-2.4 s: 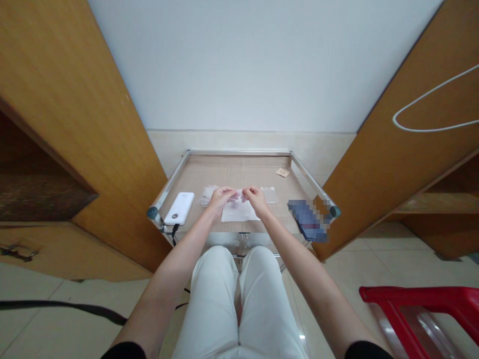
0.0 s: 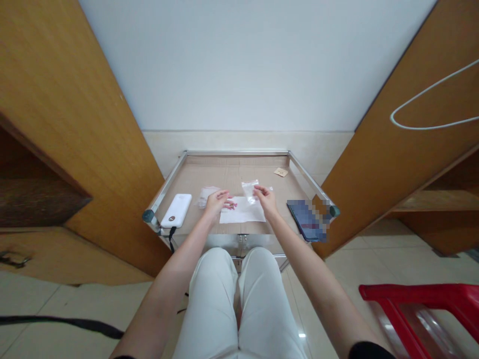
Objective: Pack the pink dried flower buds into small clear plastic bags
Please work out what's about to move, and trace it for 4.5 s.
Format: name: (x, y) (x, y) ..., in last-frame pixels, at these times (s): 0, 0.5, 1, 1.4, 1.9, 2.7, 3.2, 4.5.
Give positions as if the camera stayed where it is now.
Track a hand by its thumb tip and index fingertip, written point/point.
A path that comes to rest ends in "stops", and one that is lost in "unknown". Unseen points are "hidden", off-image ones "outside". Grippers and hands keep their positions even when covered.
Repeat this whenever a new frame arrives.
small clear plastic bag: (250, 190) (265, 193) stops
small clear plastic bag: (207, 195) (207, 195) (212, 196) (210, 195) (208, 193) (217, 196) (217, 196) (220, 200)
left hand: (231, 193)/(230, 192) (221, 195)/(223, 195) (205, 196)/(207, 189) (216, 199)/(216, 196) (201, 187)/(203, 187) (209, 193)/(206, 190) (216, 200)/(220, 197) (225, 198)/(224, 199)
right hand: (254, 190)/(254, 188) (268, 191)/(269, 186) (268, 195)/(269, 190) (260, 196)/(256, 191) (255, 202)/(251, 198) (230, 190)/(231, 194) (224, 195)/(226, 198) (224, 201)/(227, 203)

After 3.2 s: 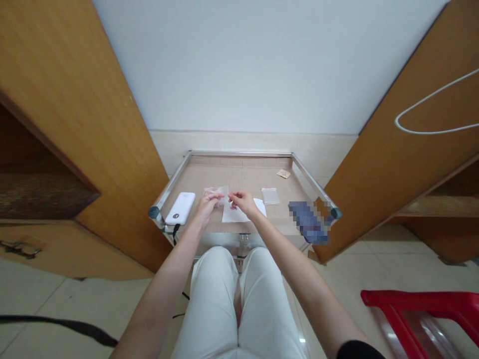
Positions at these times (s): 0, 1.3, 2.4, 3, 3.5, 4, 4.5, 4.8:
left hand: (220, 199)/(223, 197) (229, 197)/(228, 199) (229, 201)/(226, 202) (229, 198)/(229, 201) (229, 202)/(229, 204) (227, 199)/(226, 203) (221, 201)/(222, 204) (225, 200)/(225, 202)

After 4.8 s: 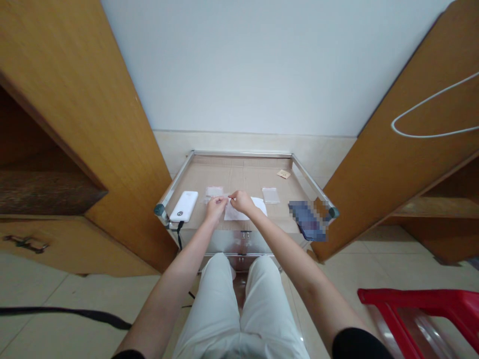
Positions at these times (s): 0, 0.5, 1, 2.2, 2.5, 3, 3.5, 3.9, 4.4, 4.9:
small clear plastic bag: (225, 200) (223, 202) (226, 198) (229, 197) (231, 198) (227, 199) (229, 200) (229, 199) (232, 198) (235, 199)
left hand: (227, 199)/(227, 201) (219, 196)/(217, 197) (231, 203)/(227, 189) (233, 199)/(229, 191) (236, 201)/(232, 192) (236, 204)/(230, 189) (236, 199)/(231, 190) (236, 199)/(233, 191) (236, 202)/(234, 192) (239, 205)/(240, 196)
right hand: (233, 200)/(228, 200) (229, 196)/(231, 200) (230, 199)/(232, 203) (242, 193)/(241, 195) (240, 191)/(240, 193) (230, 193)/(231, 195) (228, 193)/(230, 195) (229, 191)/(232, 195) (251, 188)/(246, 188) (248, 190)/(240, 189)

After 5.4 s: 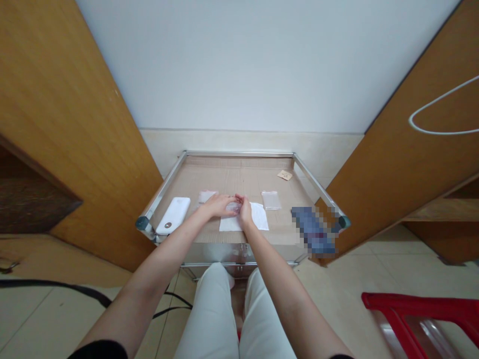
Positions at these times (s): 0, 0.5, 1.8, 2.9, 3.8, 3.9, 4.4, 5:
left hand: (237, 214)/(240, 202) (238, 213)/(241, 202) (236, 206)/(233, 198) (239, 214)/(236, 204) (235, 208)/(231, 199) (234, 209)/(231, 200) (232, 209)/(228, 198) (234, 203)/(223, 189)
right hand: (245, 195)/(235, 196) (248, 196)/(237, 196) (245, 195)/(238, 194) (247, 195)/(241, 195) (243, 195)/(237, 192) (243, 195)/(236, 193) (243, 196)/(238, 195) (236, 196)/(238, 198)

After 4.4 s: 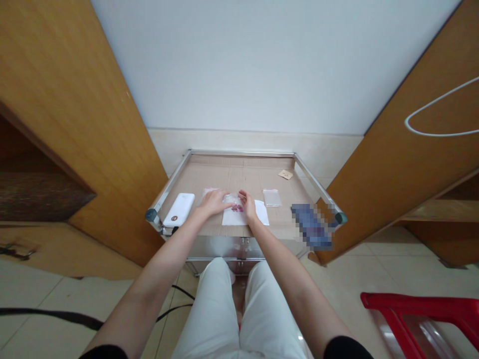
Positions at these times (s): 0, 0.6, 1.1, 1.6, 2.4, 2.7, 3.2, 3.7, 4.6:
small clear plastic bag: (232, 199) (231, 195) (234, 202) (234, 207) (237, 213) (237, 210) (241, 200) (253, 197) (270, 195)
left hand: (235, 204)/(230, 194) (237, 198)/(227, 185) (230, 192)/(230, 195) (229, 196)/(231, 200) (237, 203)/(236, 205) (237, 202)/(237, 204) (241, 205)/(238, 206) (237, 203)/(234, 201) (213, 202)/(213, 194)
right hand: (245, 192)/(240, 192) (238, 192)/(240, 194) (239, 194)/(240, 194) (240, 199)/(240, 203) (239, 204)/(239, 206) (240, 203)/(239, 206) (250, 194)/(249, 186) (260, 196)/(258, 195) (273, 192)/(273, 188)

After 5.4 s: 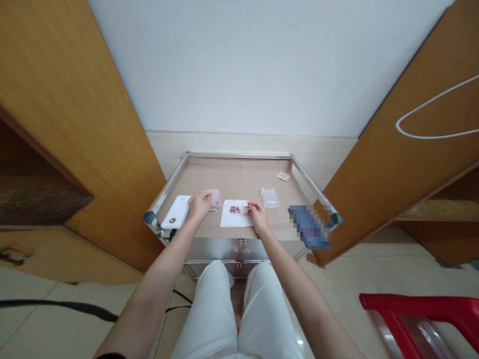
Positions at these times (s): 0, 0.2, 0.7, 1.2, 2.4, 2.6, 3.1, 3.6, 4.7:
small clear plastic bag: (210, 198) (204, 193) (212, 192) (218, 204) (217, 202) (217, 202) (217, 203) (220, 205) (221, 210)
left hand: (211, 196)/(212, 195) (200, 189)/(201, 189) (200, 191)/(201, 191) (213, 202)/(208, 193) (223, 202)/(222, 203) (222, 201)/(222, 203) (223, 202)/(224, 204) (222, 204)/(223, 208) (218, 202)/(219, 201)
right hand: (250, 205)/(248, 204) (251, 205)/(249, 204) (250, 204)/(249, 202) (229, 196)/(230, 200) (226, 199)/(225, 203) (224, 201)/(223, 203) (222, 203)/(223, 203) (226, 203)/(226, 205) (226, 205)/(230, 210)

